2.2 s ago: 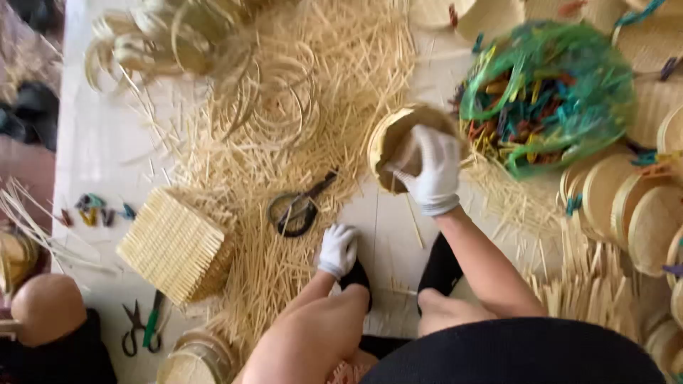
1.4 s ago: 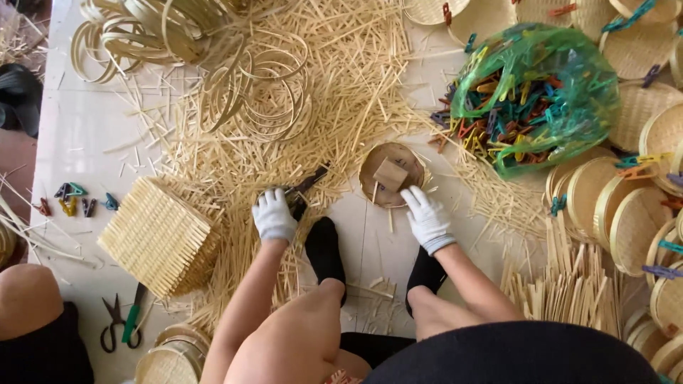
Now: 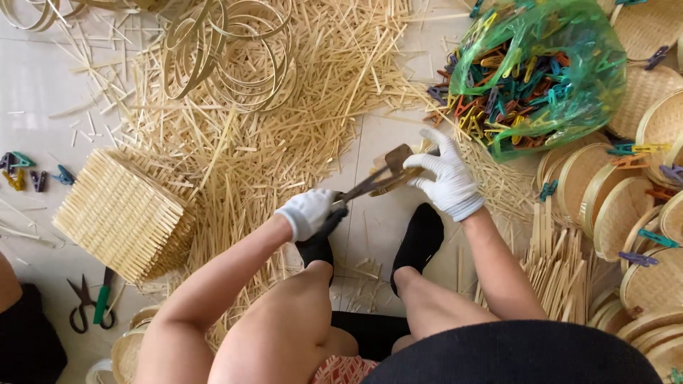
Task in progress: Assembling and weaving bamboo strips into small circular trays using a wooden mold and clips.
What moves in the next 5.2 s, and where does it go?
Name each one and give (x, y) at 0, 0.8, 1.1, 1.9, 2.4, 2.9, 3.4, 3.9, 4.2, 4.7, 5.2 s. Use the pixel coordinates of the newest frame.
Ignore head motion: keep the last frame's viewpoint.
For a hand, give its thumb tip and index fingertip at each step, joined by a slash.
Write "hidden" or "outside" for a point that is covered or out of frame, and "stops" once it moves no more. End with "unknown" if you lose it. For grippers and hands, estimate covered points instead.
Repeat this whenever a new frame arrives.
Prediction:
small round woven bamboo tray: (398, 175) (400, 181) (404, 175) (409, 170) (412, 166) (406, 170) (412, 172) (409, 167) (410, 172) (407, 172) (413, 178)
large black scissors: (344, 199) (355, 208) (350, 211) (350, 207) (353, 207) (347, 211) (353, 212) (350, 212) (357, 214) (349, 215) (359, 210)
left hand: (347, 209)/(333, 197) (349, 219)/(343, 210) (344, 222)/(336, 219) (347, 218)/(339, 208) (347, 213)/(338, 218) (342, 214)/(333, 224) (347, 222)/(341, 222) (345, 226)/(336, 222) (350, 222)/(344, 222) (338, 227)/(337, 226) (355, 220)/(346, 210)
right hand: (409, 186)/(407, 162) (405, 195)/(416, 159) (415, 185)/(421, 152) (408, 183)/(424, 137) (411, 184)/(431, 134) (403, 188)/(429, 132) (406, 194)/(430, 134) (401, 193)/(426, 132) (401, 196)/(429, 138) (401, 192)/(428, 126) (400, 197)/(428, 138)

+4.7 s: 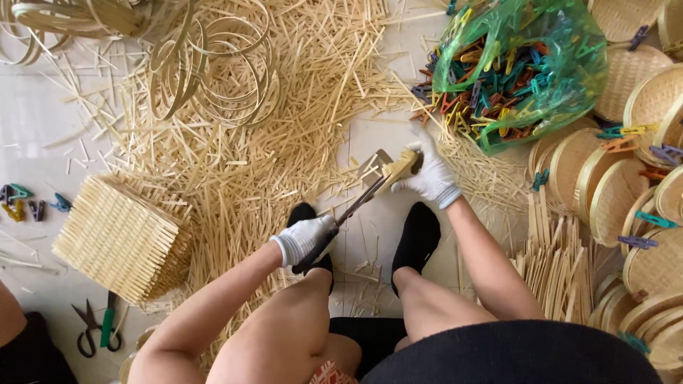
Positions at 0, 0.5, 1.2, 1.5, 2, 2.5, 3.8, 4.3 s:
round wooden mold with block handle: (379, 166) (388, 162) (386, 160) (379, 166) (399, 154) (394, 158) (381, 168) (378, 174)
left hand: (331, 233)/(331, 232) (347, 225)/(338, 215) (335, 221)/(329, 226) (339, 223)/(340, 209) (338, 223)/(336, 212) (340, 225)/(333, 226) (329, 233)/(322, 226) (328, 236)/(323, 236)
right hand: (391, 193)/(413, 125) (390, 198)/(413, 137) (391, 197)/(418, 133) (387, 199)/(413, 136) (398, 190)/(421, 129) (397, 193)/(421, 133) (389, 195)/(398, 163) (391, 196)/(403, 161)

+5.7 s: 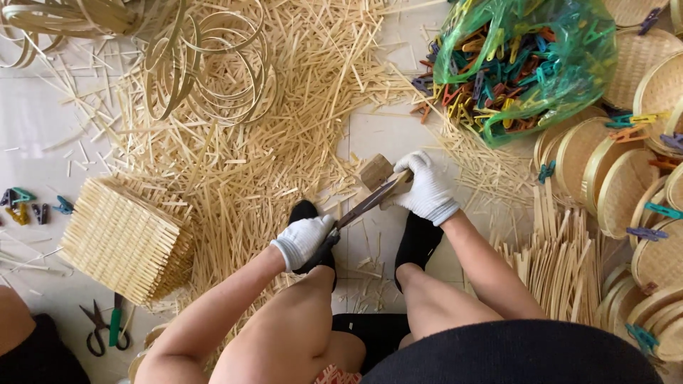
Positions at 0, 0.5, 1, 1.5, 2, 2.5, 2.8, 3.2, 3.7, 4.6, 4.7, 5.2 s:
round wooden mold with block handle: (378, 174) (403, 172) (409, 178) (368, 198) (366, 204) (366, 203) (369, 202) (367, 200) (258, 176) (239, 186) stops
small round woven bamboo tray: (393, 188) (412, 180) (416, 172) (368, 194) (365, 202) (365, 200) (368, 201) (367, 201) (364, 202) (362, 201) (365, 203) (367, 180)
large black scissors: (339, 224) (311, 234) (282, 177) (292, 173) stops
left hand: (332, 236)/(326, 228) (298, 245)/(291, 239) (280, 189)/(264, 188) (348, 172)/(352, 163) (350, 171)/(354, 176) (350, 170)/(356, 176) (362, 199)/(365, 175) (364, 220)/(380, 196) (283, 177)/(242, 160) (341, 181)/(335, 183) (339, 180)/(332, 179) (333, 184)/(328, 182)
right hand: (389, 200)/(398, 171) (419, 171)/(439, 141) (427, 181)/(427, 161) (370, 177)/(368, 170) (383, 174)/(382, 177) (384, 170)/(383, 181) (383, 168)/(384, 166) (382, 171)/(383, 171) (381, 172)/(380, 169) (350, 169)/(356, 167) (357, 169)/(362, 167) (399, 174)/(402, 168)

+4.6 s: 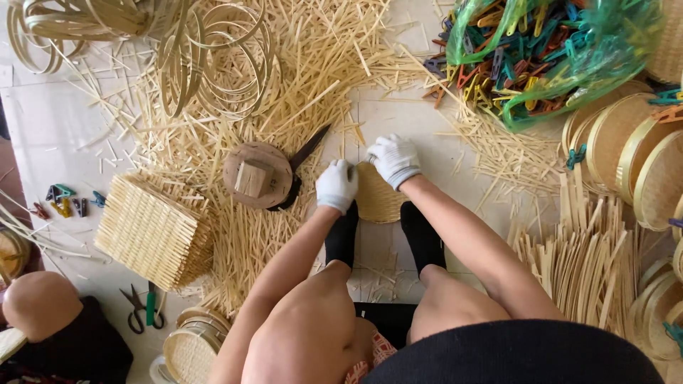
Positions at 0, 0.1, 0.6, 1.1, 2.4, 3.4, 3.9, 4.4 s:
small round woven bamboo tray: (378, 192) (381, 194) (384, 170) (380, 150) (385, 196) (384, 198) (387, 171) (391, 193)
left hand: (356, 171)/(351, 174) (354, 170)/(348, 169) (348, 175)/(344, 172) (357, 174)/(341, 146) (367, 165)/(365, 161) (376, 170)/(371, 167) (354, 170)/(349, 158) (347, 180)/(347, 173)
right hand: (365, 159)/(371, 157) (373, 159)/(378, 156) (417, 163)/(421, 157) (408, 171)/(420, 145) (393, 167)/(385, 158) (398, 165)/(394, 160) (420, 182)/(425, 180) (526, 195)/(530, 193)

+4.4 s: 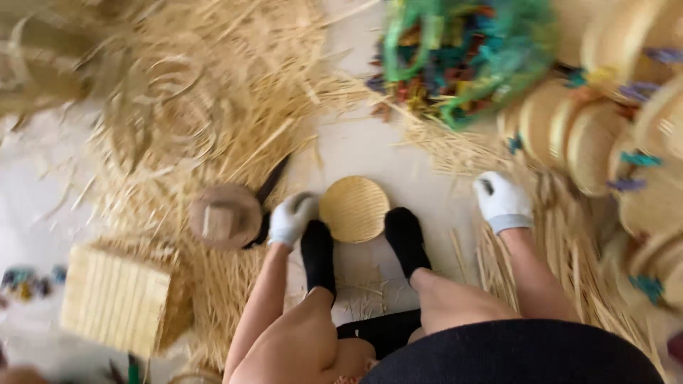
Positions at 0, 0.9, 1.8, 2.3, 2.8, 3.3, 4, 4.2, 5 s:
long thin bamboo strip: hidden hidden (477, 172) (455, 150) (451, 150) (414, 180) (405, 183) (410, 194) (405, 214)
left hand: (309, 202)/(308, 195) (292, 193)/(294, 187) (322, 197)/(322, 189) (320, 201)/(319, 193) (323, 199)/(322, 188) (331, 189)/(329, 186) (329, 193)/(331, 182) stops
right hand: (476, 183)/(480, 180) (506, 191)/(514, 187) (343, 157)/(345, 158) (349, 182)/(349, 181) (347, 180)/(346, 182) (356, 182)/(363, 177) (357, 180)/(357, 177) (358, 180)/(358, 178) (435, 93)/(433, 83)

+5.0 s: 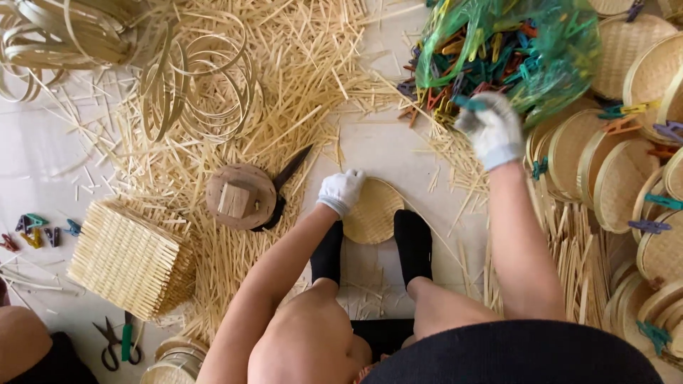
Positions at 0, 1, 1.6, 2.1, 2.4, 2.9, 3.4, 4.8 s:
small round woven bamboo tray: (371, 210) (372, 193) (384, 205) (374, 209) (372, 214) (369, 212) (369, 200) (359, 207)
long thin bamboo strip: (427, 221) (433, 155) (387, 167) (385, 175) (369, 181) (361, 181) (374, 162) (360, 176)
teal plastic clip: (467, 103) (330, 233) stops
left hand: (356, 184)/(359, 177) (347, 179)/(341, 183) (355, 191)/(351, 186) (343, 201)/(342, 200) (343, 207)/(340, 204) (348, 187)/(346, 184) (341, 195)/(337, 190) (339, 189)/(346, 173)
right hand: (481, 104)/(480, 94) (397, 166)/(388, 159) (384, 166)/(386, 167) (386, 179)/(382, 172) (372, 185)/(373, 179) (374, 181)/(371, 178) (380, 160)/(385, 157) (375, 178)/(379, 175)

